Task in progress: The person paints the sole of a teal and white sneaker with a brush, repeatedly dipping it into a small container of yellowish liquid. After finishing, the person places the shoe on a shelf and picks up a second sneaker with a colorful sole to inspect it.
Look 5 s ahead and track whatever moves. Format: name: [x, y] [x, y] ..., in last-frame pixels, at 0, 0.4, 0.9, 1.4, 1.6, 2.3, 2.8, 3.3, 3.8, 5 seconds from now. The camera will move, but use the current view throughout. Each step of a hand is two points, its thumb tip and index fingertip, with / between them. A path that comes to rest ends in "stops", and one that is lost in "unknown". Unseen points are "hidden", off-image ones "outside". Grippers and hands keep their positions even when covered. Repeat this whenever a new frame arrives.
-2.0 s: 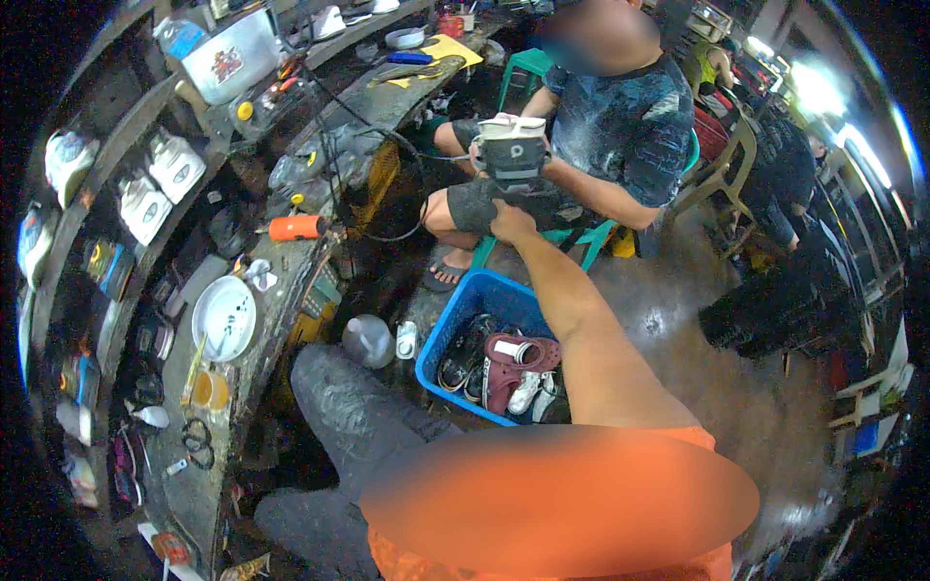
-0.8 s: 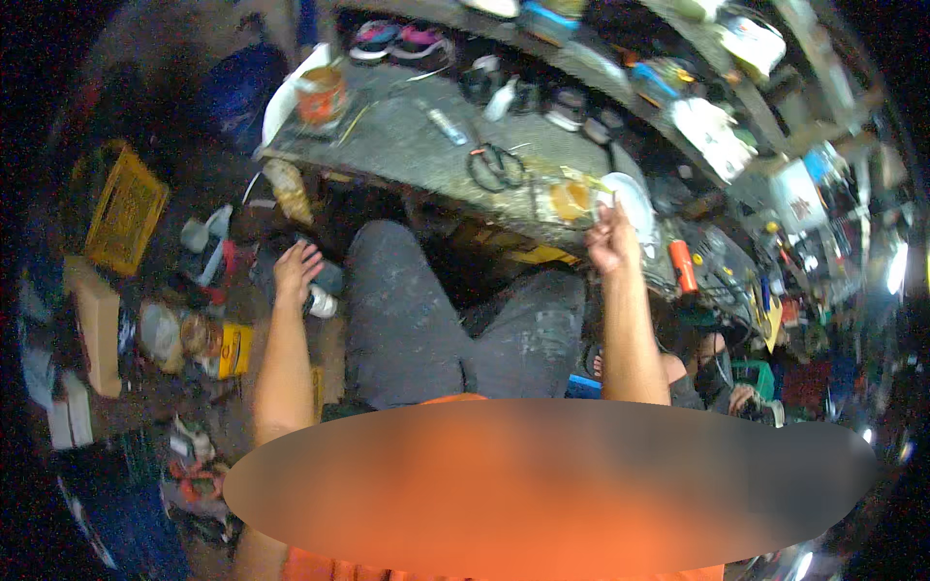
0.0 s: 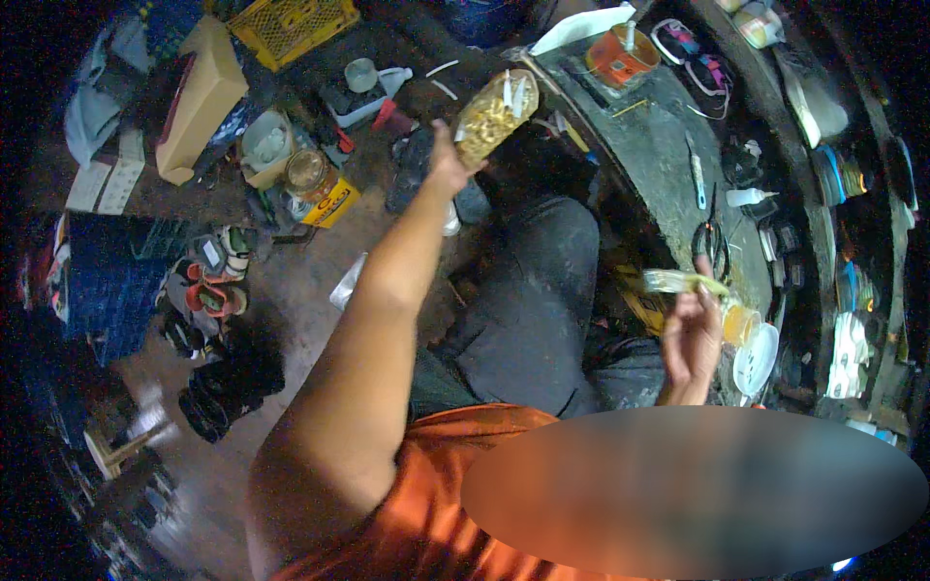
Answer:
glue brush with yellow-green handle: [683, 282] hidden hidden hidden [598, 242] [641, 367] [712, 376] [713, 424] [656, 416] [598, 367]
small white squeeze bottle: [747, 198] [747, 198] [747, 198] [747, 198] [747, 198] [747, 198] [747, 198] [747, 198] [747, 198] [698, 119]
yellowish glue-crusted pad: [496, 115] [469, 112] [470, 116] [461, 110] [518, 110] stops
left hand: [434, 120]/[464, 129] [401, 105]/[435, 109] [405, 114]/[424, 108] [393, 115]/[407, 115] [390, 171]/[398, 186] [564, 258]/[564, 206] [552, 297]/[569, 256] [521, 262]/[514, 223] [717, 198]/[695, 195] [717, 166]/[708, 129]
right hand: [715, 290]/[703, 269] [519, 137]/[515, 123] [545, 141]/[540, 133] [496, 207]/[493, 195] [665, 307]/[666, 292] [684, 419]/[691, 410] [737, 436]/[744, 423] [732, 435]/[741, 431] [674, 428]/[673, 428] [653, 396]/[658, 395]

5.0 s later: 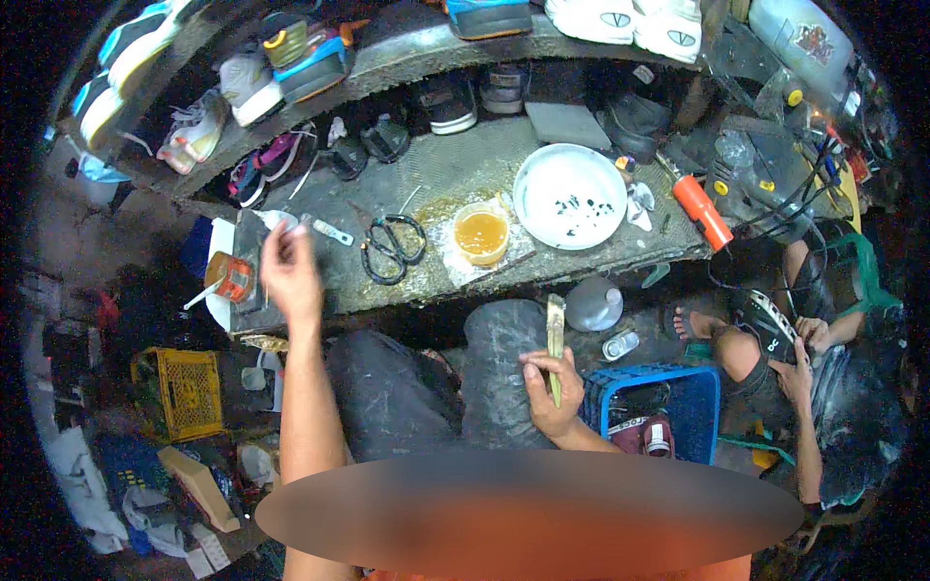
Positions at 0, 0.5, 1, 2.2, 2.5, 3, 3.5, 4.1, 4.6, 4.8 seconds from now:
glue brush with yellow-green handle: [555, 346] [605, 353] [602, 344] [343, 414] [342, 441] [543, 333] [574, 298] [508, 185] [535, 182] [545, 179]
teal shoe with white sole: [503, 89] [503, 89] [501, 93] [264, 439] [313, 469] [332, 465] [335, 465] [294, 450] [287, 442] [300, 449]
dark teal shoe with white sole: [449, 103] [434, 95] [387, 121] stops
left hand: [309, 219]/[287, 212] [446, 127]/[400, 94] [502, 125]/[475, 104] [265, 493]/[241, 428] [290, 470]/[272, 400] [302, 460]/[318, 394] [347, 494]/[309, 399] [317, 475]/[260, 412] [341, 464]/[251, 415] [366, 460]/[272, 429]
right hand: [532, 369]/[533, 363] [568, 369]/[577, 357] [568, 364]/[577, 352] [329, 451]/[313, 427] [352, 484]/[328, 436] [543, 342]/[544, 304] [581, 305]/[569, 293] [503, 196]/[513, 177] [530, 182]/[530, 178] [533, 186]/[535, 183]

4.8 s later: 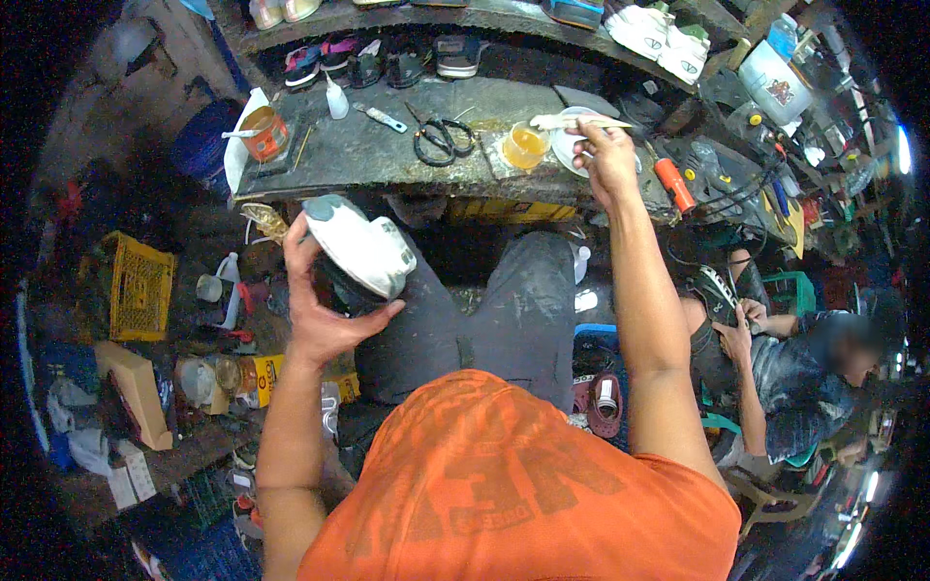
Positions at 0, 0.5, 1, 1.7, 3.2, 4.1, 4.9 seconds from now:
glue brush with yellow-green handle: [578, 123] [581, 151] [527, 259] [535, 279] [526, 308] [523, 299] [513, 284]
teal shoe with white sole: [356, 254] [394, 271] [383, 277] [359, 268] [378, 299] [378, 288] [386, 290]
left hand: [395, 305]/[327, 230] [425, 324]/[390, 271] [409, 330]/[409, 333] [381, 348]/[392, 362] [408, 359]/[384, 290] [403, 346]/[385, 272] [417, 354]/[379, 252]
right hand: [571, 125]/[568, 126] [598, 147]/[580, 136] [558, 251]/[544, 208] [526, 295]/[521, 249] [511, 325]/[539, 292] [503, 311]/[521, 289] [492, 301]/[519, 270]

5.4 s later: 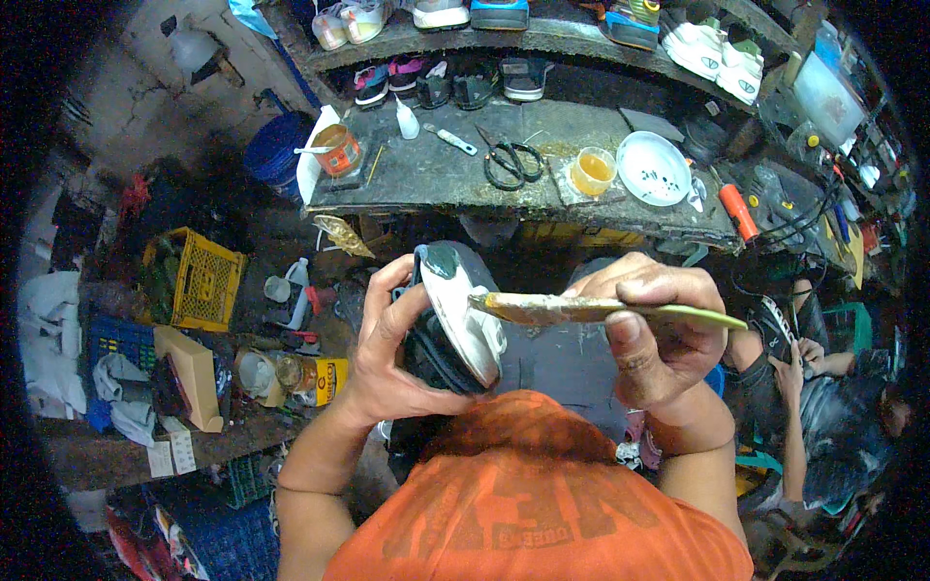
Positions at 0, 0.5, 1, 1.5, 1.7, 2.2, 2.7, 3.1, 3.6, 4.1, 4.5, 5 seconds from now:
glue brush with yellow-green handle: [599, 309] [584, 277] [591, 299] [597, 314] [597, 322] [598, 347] [615, 325] [592, 315] [585, 300] [584, 267] [659, 162] [638, 147]
teal shoe with white sole: [458, 320] [462, 322] [468, 322] [472, 315] [471, 312] [468, 305] [461, 305] [458, 314] [456, 317] [431, 319] [419, 327] [445, 335]
left hand: [477, 391]/[443, 281] [485, 405]/[456, 284] [492, 416]/[444, 268] [493, 407]/[436, 247] [490, 399]/[429, 238] [482, 388]/[414, 224] [479, 384]/[413, 223] [473, 381]/[419, 229] [466, 412]/[425, 249] [378, 384]/[387, 253] [327, 290]/[404, 235] [361, 298]/[451, 263]
right hand: [590, 328]/[613, 288] [578, 288]/[583, 252] [581, 311]/[595, 272] [578, 337]/[610, 299] [572, 345]/[607, 311] [576, 370]/[607, 341] [592, 350]/[619, 317] [566, 334]/[586, 303] [564, 315]/[578, 278] [593, 275]/[593, 241] [652, 163]/[656, 152] [630, 148]/[628, 140]

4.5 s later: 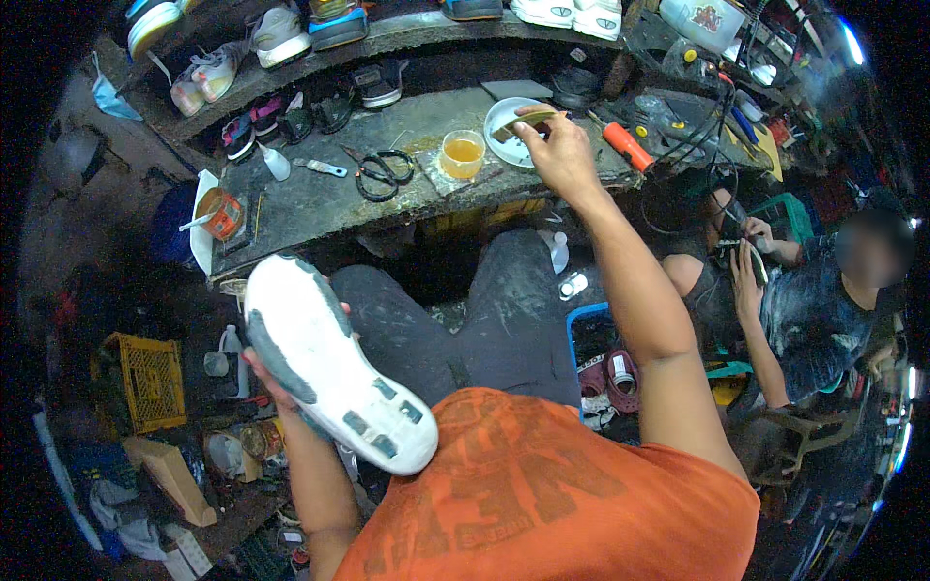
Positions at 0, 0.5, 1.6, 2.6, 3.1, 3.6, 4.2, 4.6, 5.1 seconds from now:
glue brush with yellow-green handle: [526, 123] [502, 117] [420, 225] [434, 232] [444, 242] [444, 269] [440, 271] [430, 239] [437, 219]
teal shoe with white sole: [334, 363] [361, 362] [369, 345] [370, 337] [376, 330] [375, 322] stops
left hand: [239, 357]/[294, 279] [272, 354]/[346, 291] [304, 290]/[351, 245] [325, 286]/[344, 235] [326, 274]/[343, 227] [329, 269]/[340, 221] [312, 255]/[340, 218] [288, 243]/[358, 228] [303, 244]/[339, 216]
right hand: [519, 127]/[521, 115] [493, 120]/[491, 112] [425, 219]/[415, 193] [432, 245]/[424, 207] [441, 255]/[434, 220] [440, 277]/[428, 258] [441, 269]/[435, 243] [440, 227]/[434, 198] [433, 233]/[429, 198]

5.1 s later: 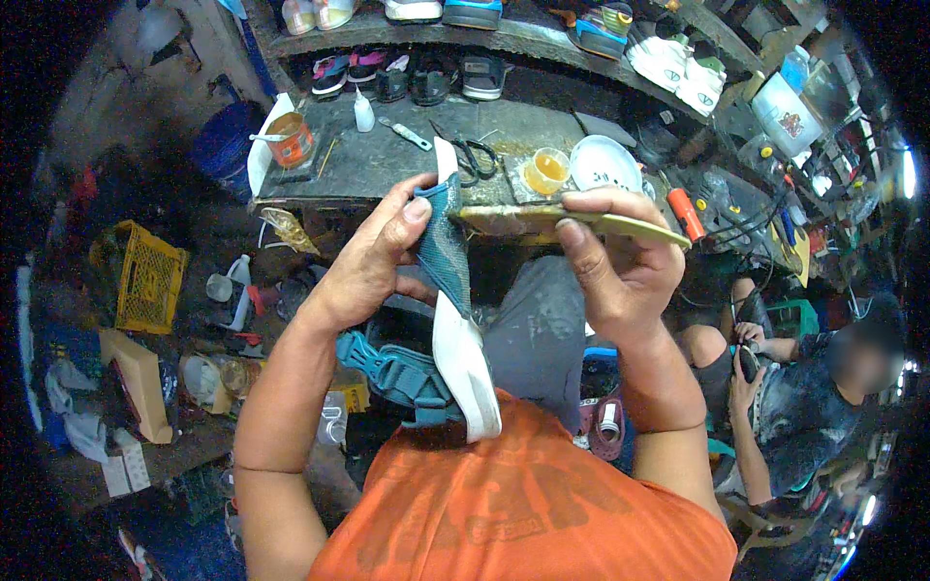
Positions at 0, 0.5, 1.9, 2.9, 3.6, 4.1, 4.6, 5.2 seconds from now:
glue brush with yellow-green handle: [567, 222] [558, 251] [547, 246] [562, 296] [577, 276] [530, 278] [527, 222] [565, 251]
teal shoe with white sole: [449, 295] [447, 291] [442, 300] [455, 299] [454, 306] [433, 305] [444, 306] [447, 288]
left hand: [417, 195]/[437, 184] [436, 201]/[431, 185] [410, 185]/[429, 193] [399, 172]/[442, 213] [392, 174]/[457, 208] [359, 180]/[445, 194] [361, 199]/[453, 212] [416, 231]/[424, 185]
right hand: [557, 233]/[569, 202] [540, 261]/[546, 236] [533, 257]/[537, 233] [552, 307]/[570, 297] [564, 297]/[586, 273] [529, 281]/[538, 253] [546, 206]/[542, 179] [550, 266]/[558, 238]

